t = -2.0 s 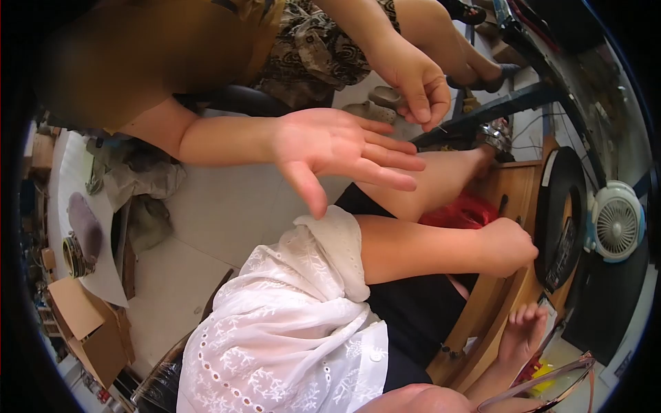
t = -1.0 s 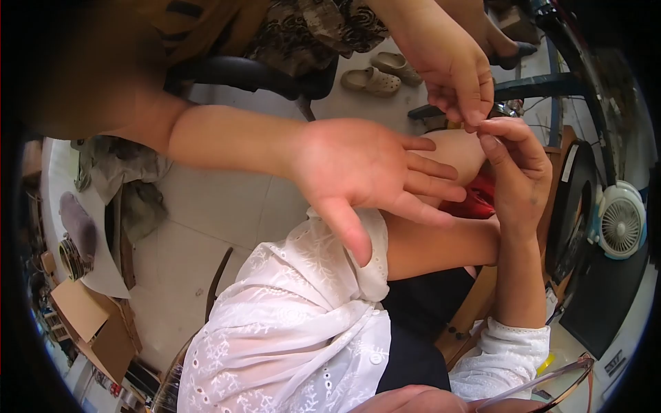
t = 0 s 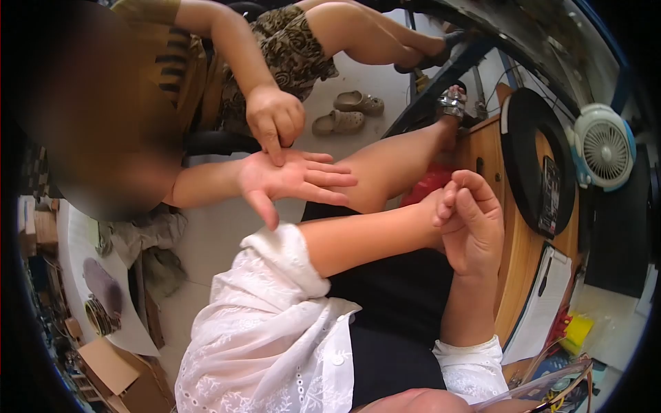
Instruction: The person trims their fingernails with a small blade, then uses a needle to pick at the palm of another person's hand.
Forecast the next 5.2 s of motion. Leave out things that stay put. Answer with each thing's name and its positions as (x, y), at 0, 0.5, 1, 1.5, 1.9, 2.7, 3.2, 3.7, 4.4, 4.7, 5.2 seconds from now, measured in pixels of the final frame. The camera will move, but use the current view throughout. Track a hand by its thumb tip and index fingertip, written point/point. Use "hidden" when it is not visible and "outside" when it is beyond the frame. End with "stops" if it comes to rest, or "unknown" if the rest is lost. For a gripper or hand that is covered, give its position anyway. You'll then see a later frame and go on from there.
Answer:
thin metal needle: (384, 146) (393, 174) (401, 201) (362, 200) (362, 203) (361, 210) (342, 221) (340, 233) (333, 235) (335, 221) (337, 208)
left hand: (443, 242)/(452, 214) (265, 226)/(273, 217) (325, 219)/(328, 182) (331, 227)/(325, 205) (340, 267)/(336, 217) (376, 226)/(376, 290) (360, 256)/(363, 280) (365, 253)/(366, 275) (368, 238)/(366, 271) (363, 209)/(362, 248) (367, 219)/(371, 255)
right hand: (466, 192)/(455, 170) (479, 226)/(475, 209) (406, 208)/(409, 197) (369, 210)/(369, 199) (379, 193)/(382, 183) (362, 226)/(364, 217) (351, 227)/(354, 219) (351, 242)/(348, 230) (348, 241)/(344, 228) (350, 225)/(346, 216) (349, 218)/(347, 205)

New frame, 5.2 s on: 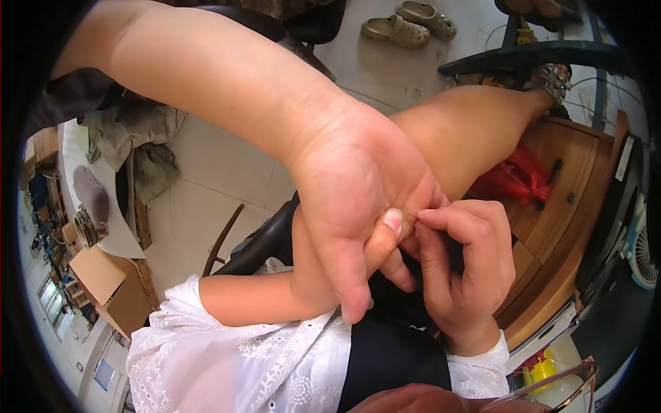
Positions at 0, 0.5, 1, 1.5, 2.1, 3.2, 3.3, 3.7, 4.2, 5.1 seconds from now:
thin metal needle: (413, 216) (408, 216) (406, 212) (404, 211) (402, 209) stops
left hand: (445, 231)/(431, 302) (434, 239)/(427, 301) (431, 236)/(427, 293) (427, 233)/(427, 287) (423, 235)/(426, 284) (430, 230)/(432, 277) (432, 229)/(431, 277) (431, 231)/(436, 280) (439, 223)/(438, 282) (466, 200)/(440, 289)
right hand: (421, 224)/(432, 212) (418, 228)/(426, 214) (418, 224)/(423, 211) (413, 224)/(423, 210) (410, 219)/(420, 208) (417, 220)/(420, 205) stops

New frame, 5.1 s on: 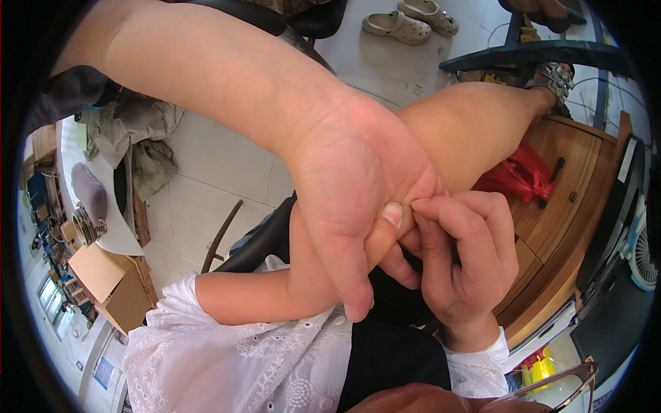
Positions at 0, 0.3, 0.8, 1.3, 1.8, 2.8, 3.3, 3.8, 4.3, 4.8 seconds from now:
thin metal needle: (408, 204) (407, 204) (409, 204) (408, 204) (407, 203) (408, 203) (405, 204) (404, 206) (406, 203) (409, 174)
left hand: (474, 200)/(447, 291) (471, 199)/(439, 293) (467, 198)/(430, 297) (481, 203)/(433, 299) (478, 171)/(458, 295) (488, 196)/(442, 301) (478, 190)/(445, 291) (463, 197)/(444, 284) (467, 168)/(448, 273) (497, 219)/(427, 304)
right hand: (424, 221)/(430, 202) (422, 220)/(429, 200) (424, 214)/(429, 202) (422, 214)/(429, 201) (423, 219)/(429, 201) (420, 217)/(430, 201) (417, 225)/(427, 201) (418, 227)/(425, 200) (424, 224)/(430, 203) (456, 192)/(455, 176)

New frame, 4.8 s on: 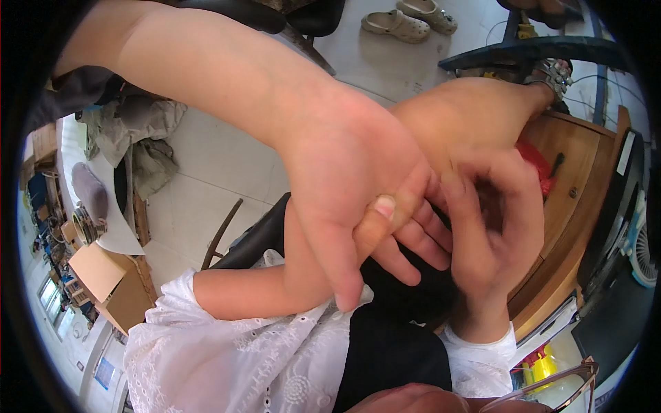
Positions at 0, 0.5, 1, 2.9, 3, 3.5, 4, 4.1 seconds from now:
thin metal needle: (404, 161) (404, 123) (328, 179) hidden hidden hidden hidden hidden
left hand: (493, 202)/(426, 294) (293, 310)/(385, 329) (324, 267)/(357, 336) unknown
right hand: (452, 179)/(450, 162) (394, 177)/(387, 133) (296, 225)/(310, 162) (309, 205)/(311, 160) (310, 205)/(311, 160) (309, 205)/(308, 160) (316, 195)/(314, 154) (319, 191)/(319, 145)

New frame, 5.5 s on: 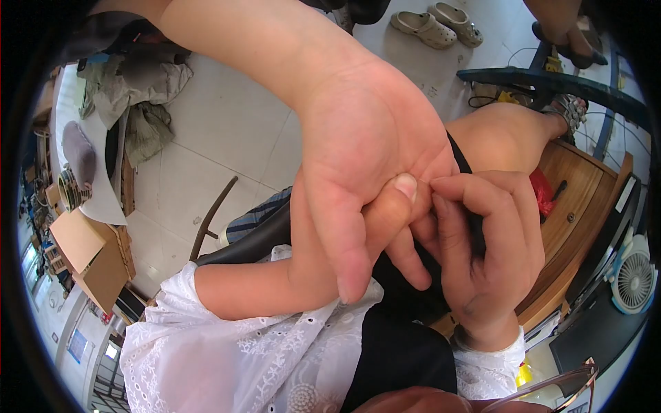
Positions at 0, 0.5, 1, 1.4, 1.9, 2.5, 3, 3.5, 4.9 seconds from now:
left hand: (431, 233)/(416, 262) (422, 245)/(419, 243) (423, 246)/(416, 245) (423, 246)/(415, 255) unknown

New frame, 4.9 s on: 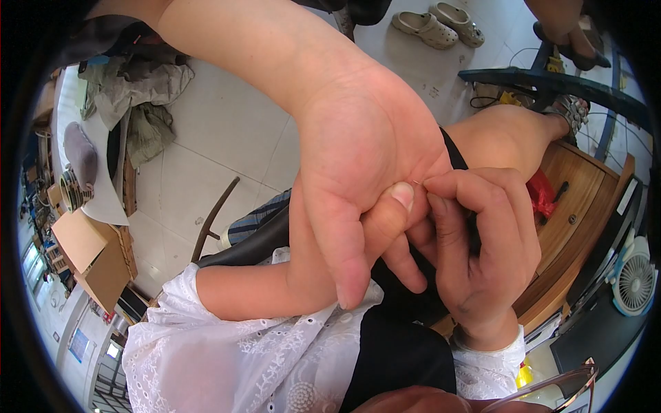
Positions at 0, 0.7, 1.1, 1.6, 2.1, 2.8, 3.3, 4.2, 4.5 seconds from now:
thin metal needle: (418, 184) (417, 186) (418, 186) (436, 185) (457, 179) hidden hidden hidden hidden
left hand: (428, 246)/(410, 263) (436, 239)/(410, 271) (438, 241)/(408, 273) (459, 228)/(410, 298) (469, 273)/(428, 312) (519, 296)/(516, 288) (553, 333)/(541, 329) (538, 305)/(525, 296) (538, 310)/(524, 303)
right hand: (444, 188)/(447, 183) (442, 191)/(444, 186) (445, 191)/(446, 185) (455, 194)/(455, 184) (472, 187)/(463, 174) (585, 323)/(588, 312) (514, 398)/(516, 391) outside outside

